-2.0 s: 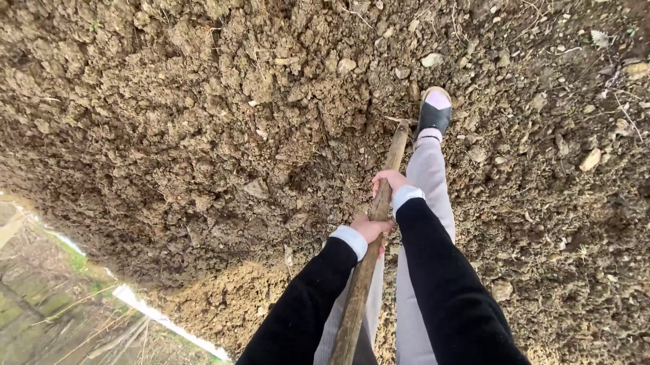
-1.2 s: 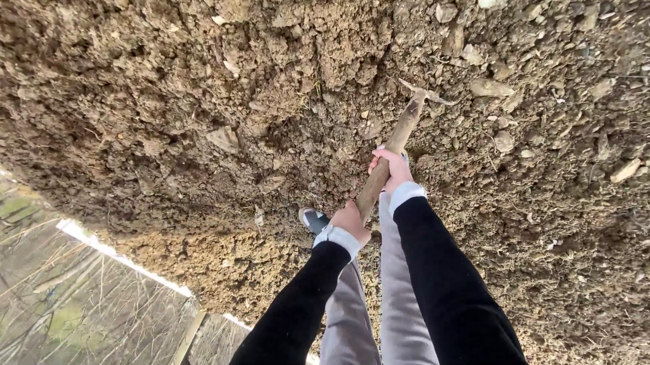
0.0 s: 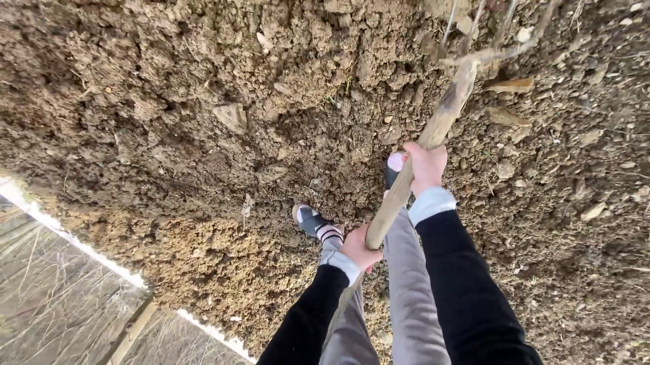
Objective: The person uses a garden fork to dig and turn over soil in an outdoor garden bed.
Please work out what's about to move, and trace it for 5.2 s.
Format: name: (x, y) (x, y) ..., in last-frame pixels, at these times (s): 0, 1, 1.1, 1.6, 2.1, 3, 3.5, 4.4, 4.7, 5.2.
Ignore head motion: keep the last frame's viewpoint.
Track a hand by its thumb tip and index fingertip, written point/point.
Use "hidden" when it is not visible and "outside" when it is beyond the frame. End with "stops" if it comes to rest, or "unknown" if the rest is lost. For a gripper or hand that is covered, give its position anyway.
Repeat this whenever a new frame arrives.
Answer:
garden fork with wooden handle: (409, 174) (242, 311) (233, 320) (223, 307) (200, 338) (151, 330) (145, 328) (112, 337) (109, 339) (159, 324)
left hand: (378, 256)/(379, 238) outside/(247, 351) outside/(236, 354) (225, 343)/(225, 324) (212, 325)/(214, 310) (132, 347)/(148, 328) (170, 329)/(173, 313) (96, 343)/(102, 332) (80, 340)/(89, 334) (145, 305)/(142, 307)
right hand: (404, 144)/(420, 143) (223, 290)/(230, 294) (214, 284)/(224, 284) (205, 253)/(220, 253) (172, 271)/(181, 290) (142, 261)/(168, 251) (133, 259)/(146, 250) (129, 258)/(143, 245) (133, 255)/(147, 243) (168, 241)/(184, 229)

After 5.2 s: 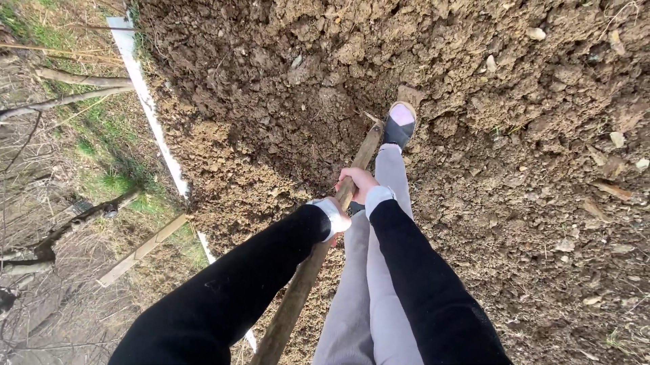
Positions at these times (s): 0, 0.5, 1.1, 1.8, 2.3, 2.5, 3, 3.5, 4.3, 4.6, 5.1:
garden fork with wooden handle: (321, 248) (332, 202) (348, 181) (353, 188) (361, 202) (364, 211) (412, 208) (402, 229) (311, 264) (311, 271) (313, 254)
left hand: (352, 229)/(338, 229) (329, 214)/(323, 212) (349, 198)/(340, 193) (342, 221)/(336, 214) (355, 238)/(348, 228) (354, 255)/(349, 243) (406, 253)/(405, 242) (394, 286)/(396, 271) (329, 293)/(319, 276) (324, 270)/(316, 255) (327, 254)/(320, 233)
right hand: (339, 181)/(345, 177) (333, 179)/(340, 176) (339, 175)/(345, 173) (354, 162)/(357, 167) (359, 176)/(363, 179) (360, 190)/(364, 194) (414, 172)/(434, 169) (396, 195)/(419, 192) (299, 232)/(306, 236) (301, 209)/(301, 223) (301, 194)/(304, 208)

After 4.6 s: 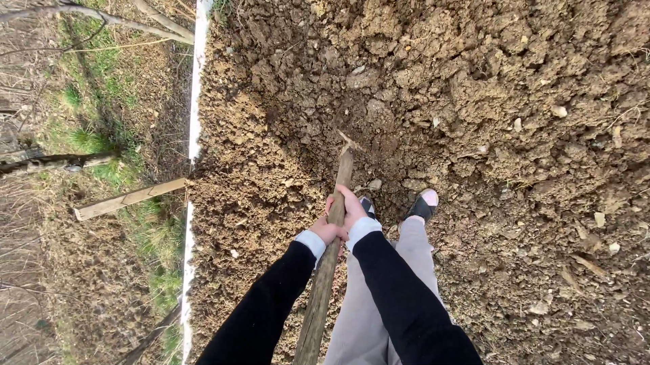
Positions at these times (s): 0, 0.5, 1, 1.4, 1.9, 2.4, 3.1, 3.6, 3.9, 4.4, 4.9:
garden fork with wooden handle: (331, 243) (332, 232) (331, 210) (328, 203) (329, 188) (328, 188) (353, 198) (359, 195) (327, 187) (284, 188) (271, 167)
left hand: (350, 241)/(341, 229) (356, 229)/(346, 212) (347, 203)/(341, 182) (344, 194)/(340, 180) (330, 210)/(329, 204) (318, 222)/(316, 221) (349, 245)/(342, 237) (343, 257)/(341, 246) (334, 257)/(330, 244) (293, 193)/(295, 196) (287, 168)/(280, 181)
right hand: (336, 183)/(332, 197) (332, 175)/(331, 189) (332, 162)/(331, 175) (332, 156)/(335, 169) (323, 166)/(331, 175) (322, 172)/(328, 175) (347, 182)/(350, 185) (359, 172)/(359, 169) (315, 166)/(319, 169) (279, 151)/(282, 163) (264, 132)/(268, 142)

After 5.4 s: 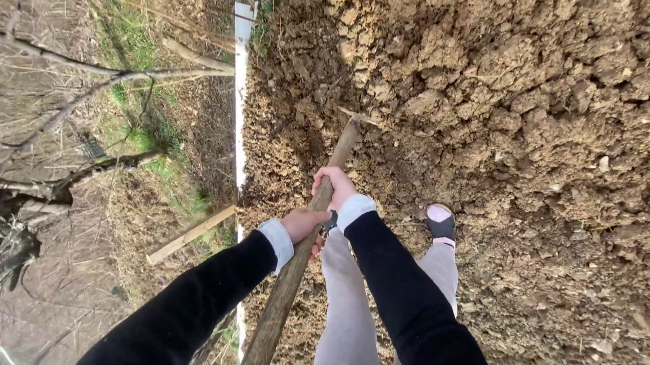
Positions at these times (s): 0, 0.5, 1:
garden fork with wooden handle: (313, 218) (297, 183) (323, 189)
left hand: (334, 218)/(323, 226) (314, 180)/(304, 190) (323, 216)/(315, 203)
right hand: (315, 178)/(319, 186) (305, 152)/(310, 152) (322, 159)/(322, 164)

